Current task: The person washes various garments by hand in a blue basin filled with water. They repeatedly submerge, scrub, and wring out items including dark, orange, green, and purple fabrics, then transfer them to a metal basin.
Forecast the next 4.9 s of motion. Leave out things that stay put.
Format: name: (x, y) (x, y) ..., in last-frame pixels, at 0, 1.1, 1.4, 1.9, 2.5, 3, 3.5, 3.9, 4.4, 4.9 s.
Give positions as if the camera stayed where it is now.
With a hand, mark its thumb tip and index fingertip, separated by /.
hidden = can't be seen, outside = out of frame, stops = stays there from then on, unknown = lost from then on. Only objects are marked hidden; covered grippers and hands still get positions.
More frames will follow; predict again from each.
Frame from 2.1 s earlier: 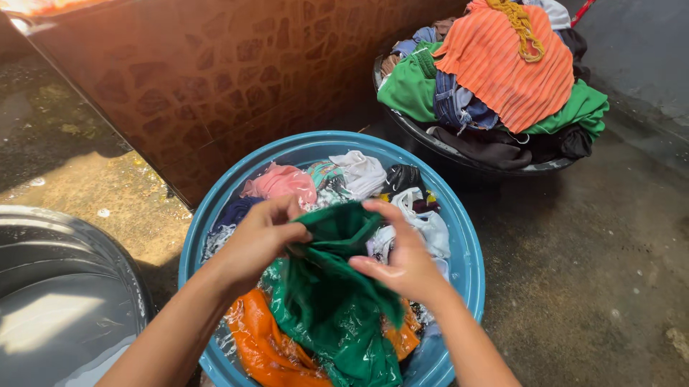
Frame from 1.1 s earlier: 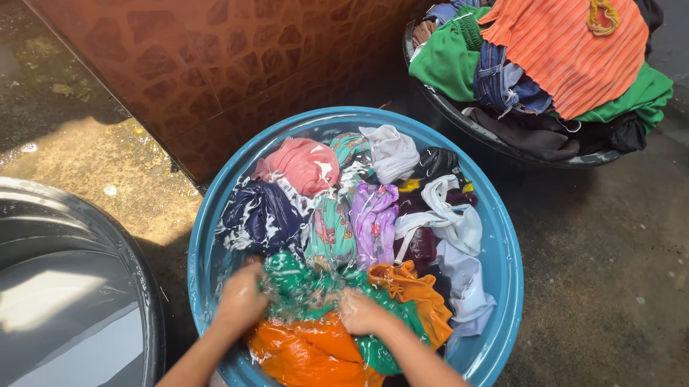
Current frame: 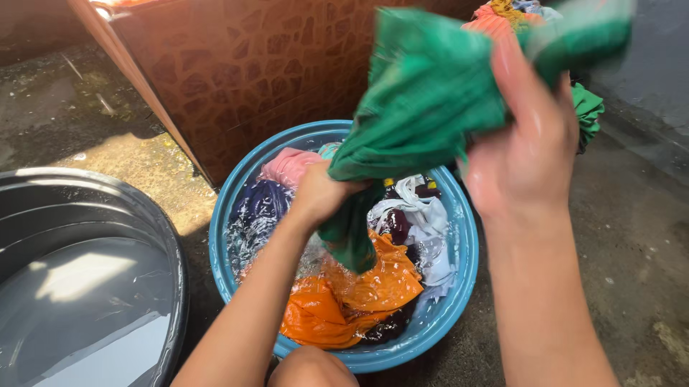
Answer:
dark green garment: (431, 108) (402, 216) (444, 242) (591, 344) (675, 386) outside outside outside outside outside
left hand: (367, 181)/(360, 168) (397, 203)/(409, 173) (417, 200)/(435, 200) (584, 317)/(590, 337) (679, 328)/outside outside outside outside outside outside
right hand: (513, 58)/(516, 30) (431, 207)/(394, 189) (498, 242)/(455, 219) (629, 350)/(645, 335) outside outside outside outside outside outside

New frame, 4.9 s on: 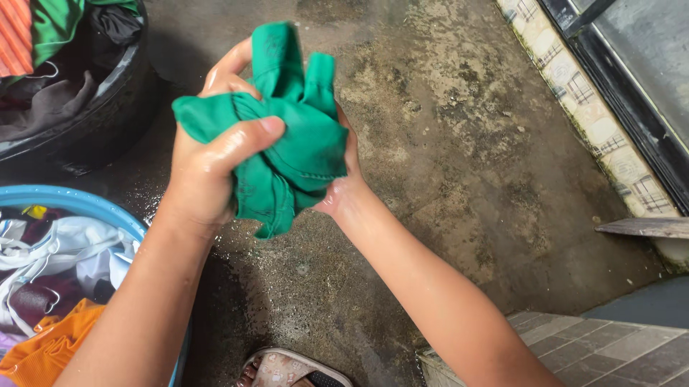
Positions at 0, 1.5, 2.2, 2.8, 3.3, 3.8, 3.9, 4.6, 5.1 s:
dark green garment: (280, 138) (316, 256) (354, 271) (145, 288) outside outside outside hidden hidden
left hand: (269, 129)/(256, 114) (353, 215)/(324, 214) (351, 258)/(341, 251) outside/(117, 279) unknown
right hand: (331, 90)/(275, 93) (277, 371)/(283, 352) (308, 344)/(305, 344) (167, 236)/(184, 205) outside unknown

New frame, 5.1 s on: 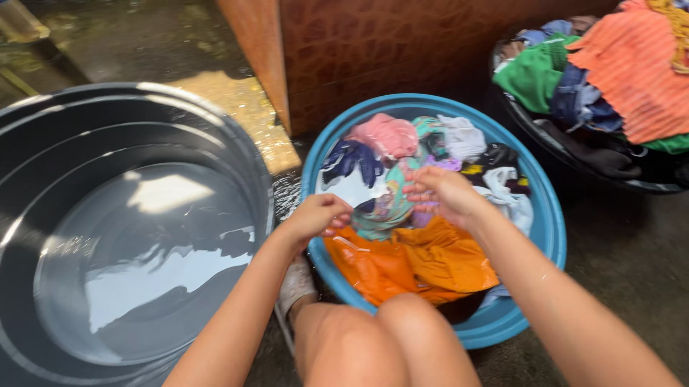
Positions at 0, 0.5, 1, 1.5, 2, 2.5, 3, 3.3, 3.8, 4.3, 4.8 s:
purple cartoon-print garment: (436, 188) (436, 188) (436, 188) (413, 230) (488, 231) (430, 236) (420, 219) (455, 253) (401, 269) (428, 256) (411, 257)
mint patterned garment: (393, 201) (419, 193) (415, 239) (410, 238) stops
left hand: (347, 208)/(349, 212) (417, 223)/(409, 185) (387, 253)/(378, 257) (403, 240)/(409, 229) (502, 204)/(515, 199) (564, 167)/(532, 188) (413, 107)/(382, 132) (396, 202)/(390, 185) (374, 278)/(393, 240) (354, 211)/(364, 190) (358, 253)/(371, 231)
right hand: (416, 177)/(410, 179) (437, 221)/(439, 192) (432, 285)/(419, 274) (435, 262)/(440, 249) (634, 198)/(655, 182) (441, 296)/(433, 284) (583, 314)/(554, 291) (593, 326)/(613, 262) (441, 301)/(462, 258) (526, 308)/(556, 260) (472, 282)/(483, 251)

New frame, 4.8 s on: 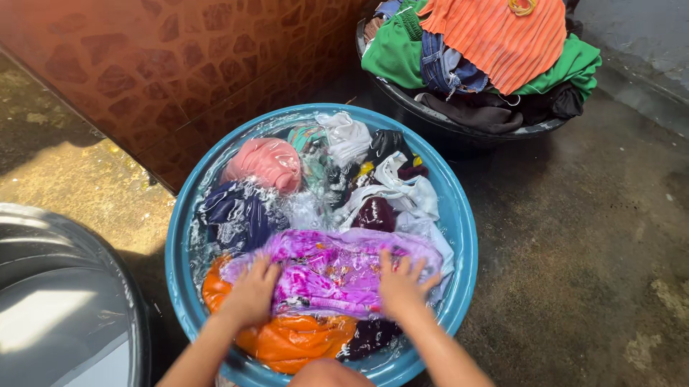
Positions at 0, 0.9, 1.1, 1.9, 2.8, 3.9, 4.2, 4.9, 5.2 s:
purple cartoon-print garment: (334, 271) (343, 268) (354, 270) (317, 237) (317, 202) (326, 128) (268, 146) (248, 207) outside
left hand: (265, 300)/(274, 268) (224, 198)/(212, 175) (385, 183)/(365, 135) (350, 224)/(315, 164) (331, 186)/(296, 175) (369, 184)/(340, 147) (318, 160)/(303, 175) (282, 200)/(255, 196) outside/(9, 352)
right hand: (387, 283)/(389, 246) (451, 219)/(463, 158) (344, 187)/(337, 156) (390, 239)/(396, 183) (309, 243)/(329, 225) (324, 237)/(324, 227) (309, 240)/(321, 229) (258, 248)/(253, 189) outside

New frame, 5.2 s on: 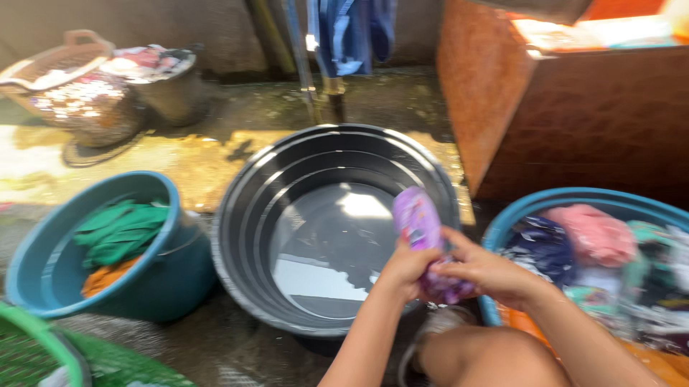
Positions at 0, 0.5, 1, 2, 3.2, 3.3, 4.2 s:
purple cartoon-print garment: (425, 242) (116, 224) hidden hidden hidden hidden hidden
mint patterned garment: (592, 298) (592, 298) (592, 298) (561, 345) (582, 356) stops
dark maroon garment: hidden hidden hidden outside outside (648, 364) (648, 364)
left hand: (447, 245)/(424, 217) (127, 217)/(134, 218) (317, 218)/(321, 215) (566, 318)/(582, 302) outside outside (576, 366)/(592, 345)
right hand: (432, 267)/(434, 231) (326, 273)/(326, 262) (536, 242)/(526, 239) outside/(538, 367) outside outside (617, 377)/(630, 348)

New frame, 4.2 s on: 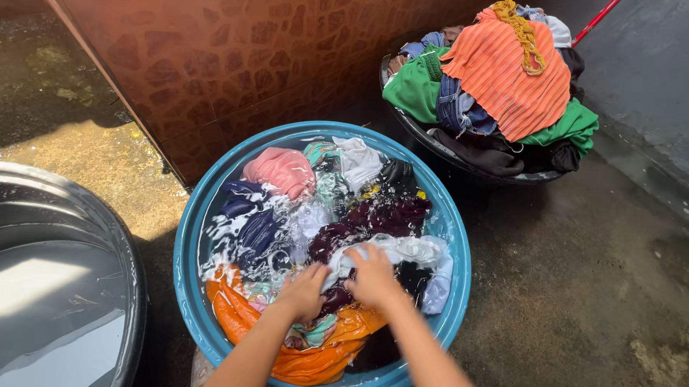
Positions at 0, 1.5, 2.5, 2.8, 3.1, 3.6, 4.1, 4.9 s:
white strappy garment: (377, 254) (324, 234) (330, 219) (281, 250) (232, 174) (254, 208) (220, 213) (266, 235)
left hand: (322, 298)/(326, 270) (299, 255)/(298, 232) (300, 212)/(303, 196) (286, 246)/(282, 201) (271, 234)/(276, 207) (196, 179)/(229, 160) (237, 184)/(241, 194) (267, 194)/(243, 202)
right hand: (349, 282)/(348, 252) (360, 250)/(372, 232) (359, 250)/(368, 197) (283, 245)/(286, 221) (255, 158)/(267, 125) (315, 226)/(261, 226) (214, 279)/(226, 265) (260, 270)/(272, 251)

